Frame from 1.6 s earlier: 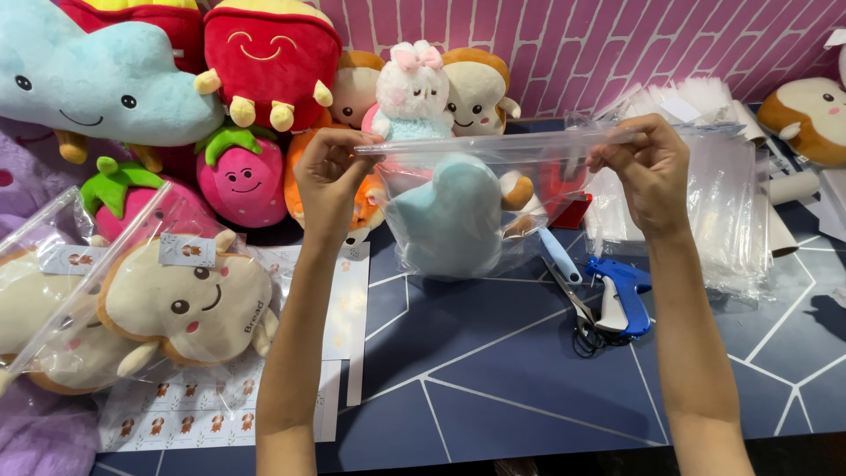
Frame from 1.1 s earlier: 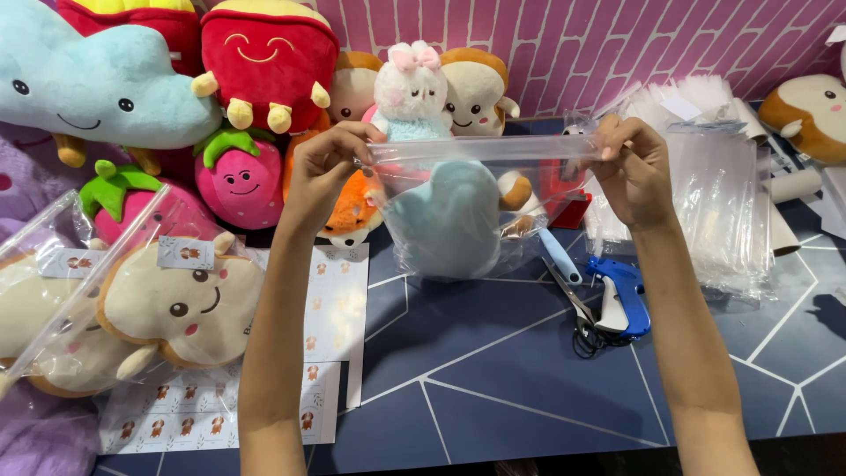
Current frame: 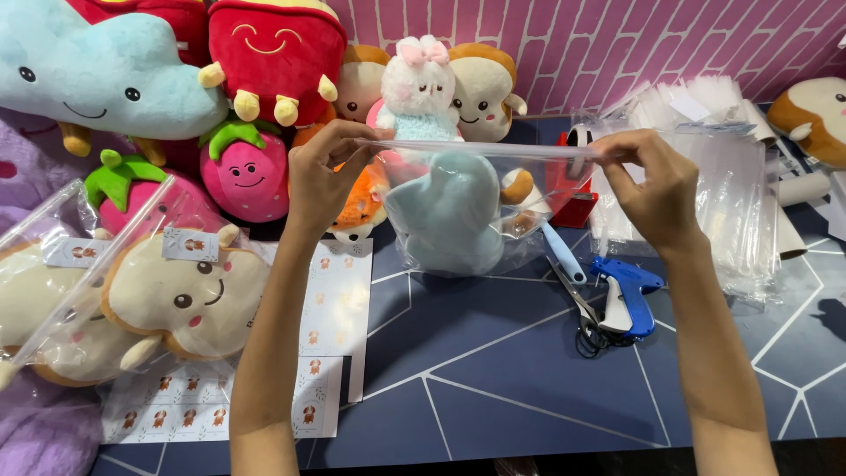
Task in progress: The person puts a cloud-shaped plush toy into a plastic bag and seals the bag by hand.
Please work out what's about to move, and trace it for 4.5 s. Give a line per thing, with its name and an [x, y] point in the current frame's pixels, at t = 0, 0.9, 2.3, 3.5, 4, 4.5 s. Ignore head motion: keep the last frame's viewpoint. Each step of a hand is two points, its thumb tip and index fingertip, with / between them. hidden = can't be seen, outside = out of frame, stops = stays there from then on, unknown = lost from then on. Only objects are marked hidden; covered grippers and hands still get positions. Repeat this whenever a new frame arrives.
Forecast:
blue cloud plush in clear plastic bag: [452, 212] [451, 211] [448, 214] [449, 217] [456, 230] [460, 228]
left hand: [380, 144]/[375, 139] [374, 152]/[373, 153] [394, 163]/[377, 169] [365, 144]/[360, 122] [504, 178]/[499, 168] [506, 158]/[495, 167]
right hand: [600, 152]/[605, 147] [604, 147]/[595, 163] [598, 179]/[581, 185] [579, 167]/[576, 163] [582, 168]/[574, 162] [621, 140]/[613, 120]

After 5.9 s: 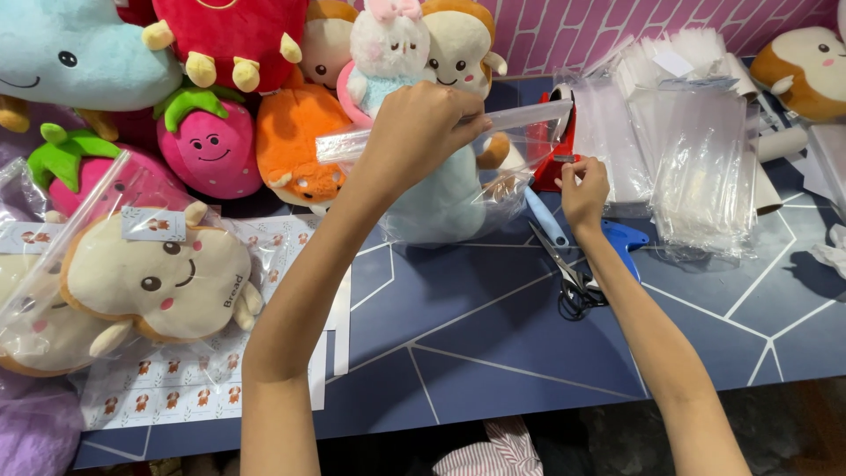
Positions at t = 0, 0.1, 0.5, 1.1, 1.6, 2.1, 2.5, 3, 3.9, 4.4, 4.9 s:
left hand: [485, 119]/[454, 135] [486, 119]/[455, 134] [483, 118]/[449, 135] [484, 118]/[444, 133] [484, 120]/[442, 136] [479, 125]/[450, 144] [484, 125]/[455, 143] [485, 123]/[461, 139] [495, 128]/[469, 146] [490, 128]/[466, 145] [389, 143]/[385, 127]
right hand: [569, 164]/[567, 175] [569, 165]/[570, 175] [585, 165]/[582, 171] [540, 142]/[537, 122] [519, 137]/[546, 115] [523, 141]/[515, 132] [541, 136]/[516, 134] [542, 145]/[537, 151] [518, 138]/[518, 129] [515, 150]/[516, 130] [532, 126]/[539, 129]

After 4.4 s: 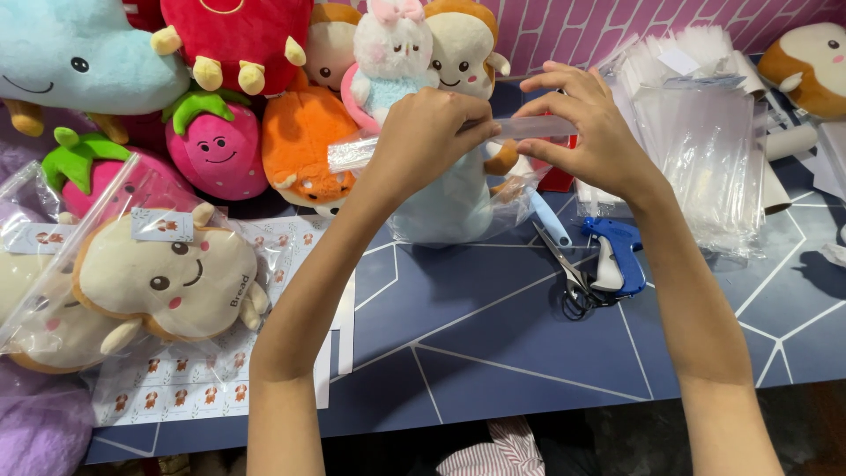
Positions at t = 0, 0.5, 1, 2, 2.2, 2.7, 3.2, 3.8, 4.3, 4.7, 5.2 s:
blue cloud plush in clear plastic bag: [447, 193] [443, 183] [439, 181] [438, 173] [442, 171] [442, 170] [442, 172] [433, 184] [423, 170] [427, 175] [428, 176]
left hand: [493, 125]/[468, 143] [391, 140]/[388, 125] [384, 156]/[358, 132] [355, 124]/[357, 120] [363, 125]/[363, 119] [368, 129]/[357, 127] [370, 133]/[360, 110] [370, 136]/[363, 121] [369, 125]/[360, 112] [378, 129]/[367, 115] [374, 135]/[371, 128]
right hand: [517, 148]/[518, 127] [534, 124]/[541, 126] [535, 116]/[541, 118] [540, 117]/[544, 113] [544, 116]/[547, 110] [543, 112]/[545, 105] [548, 112]/[553, 108] [584, 142]/[588, 143] [578, 142]/[576, 151] [568, 167]/[564, 172] [568, 158]/[564, 162]

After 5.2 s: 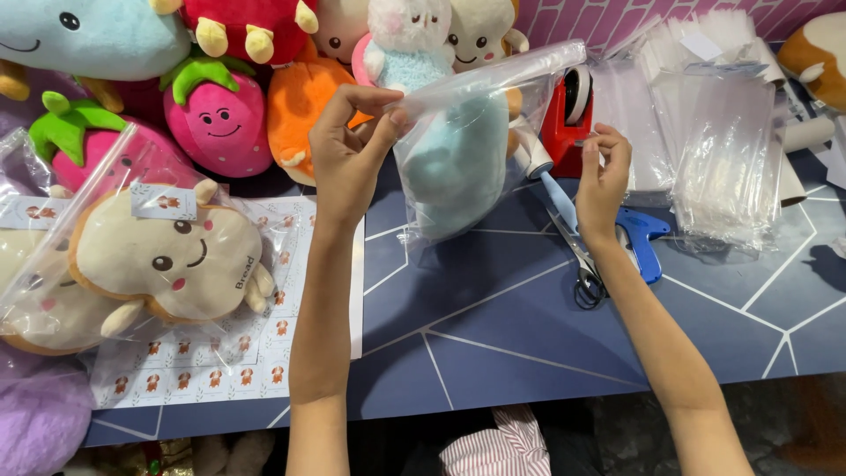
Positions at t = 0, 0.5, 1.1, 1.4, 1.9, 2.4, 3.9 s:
blue cloud plush in clear plastic bag: [456, 156] [448, 165] [449, 178] [454, 179] [448, 166] [446, 163] [459, 174]
left hand: [401, 110]/[397, 102] [402, 113]/[401, 107] [411, 123]/[407, 118] [409, 123]/[405, 120] [402, 117]/[397, 116] [392, 112]/[389, 111] [463, 155]/[445, 111]
right hand: [593, 143]/[588, 146] [465, 135]/[515, 59] [448, 125]/[451, 120] [460, 131]/[448, 123] [459, 151]/[438, 138] [467, 160]/[447, 145] [518, 203]/[507, 145]

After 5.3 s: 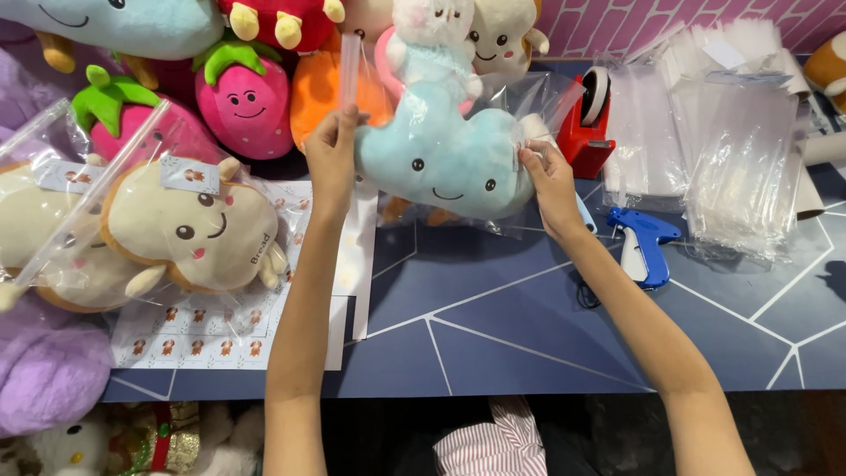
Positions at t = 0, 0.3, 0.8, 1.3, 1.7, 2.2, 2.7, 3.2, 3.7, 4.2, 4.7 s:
blue cloud plush in clear plastic bag: [446, 160] [445, 179] [440, 180] [437, 163] [432, 162] [431, 169] [425, 164] [382, 188] [275, 235] [258, 249] [260, 250]
left hand: [350, 104]/[363, 115] [387, 198]/[370, 155] [370, 185]/[369, 163] [356, 191]/[354, 170] [344, 184]/[347, 175] [384, 226]/[361, 170] [377, 221]/[354, 173] [323, 252]/[299, 211] [240, 319]/[197, 290] [255, 336]/[198, 316] [263, 325]/[210, 312]
right hand: [526, 147]/[519, 144] [520, 156]/[516, 149] [495, 235]/[521, 159] [498, 197]/[504, 186] [495, 191]/[512, 144] [510, 168]/[507, 147] [502, 186]/[502, 152] [465, 200]/[461, 157] [352, 207]/[337, 161] [316, 200]/[301, 166] [305, 194]/[291, 161]

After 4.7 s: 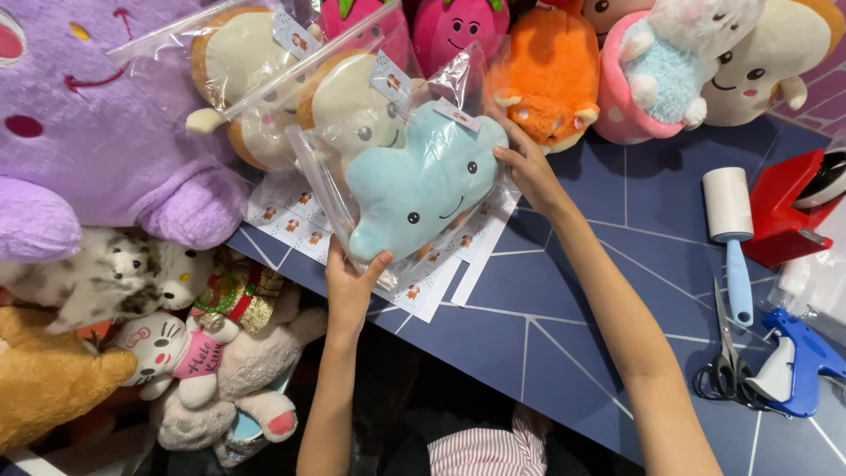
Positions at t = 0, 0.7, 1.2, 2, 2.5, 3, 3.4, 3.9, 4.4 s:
left hand: [398, 251]/[352, 215] [399, 250]/[356, 220] [404, 250]/[353, 210] [403, 250]/[355, 212] [412, 267]/[343, 208] [412, 265]/[334, 207] [412, 263]/[328, 206] [413, 264]/[331, 209] [392, 250]/[299, 222]
right hand: [490, 147]/[487, 107] [497, 171]/[505, 154] [488, 179]/[501, 145] [490, 184]/[501, 141] [506, 175]/[512, 144] [518, 170]/[515, 169] [526, 171]/[522, 167] [515, 171]/[512, 167] [533, 169]/[529, 165]

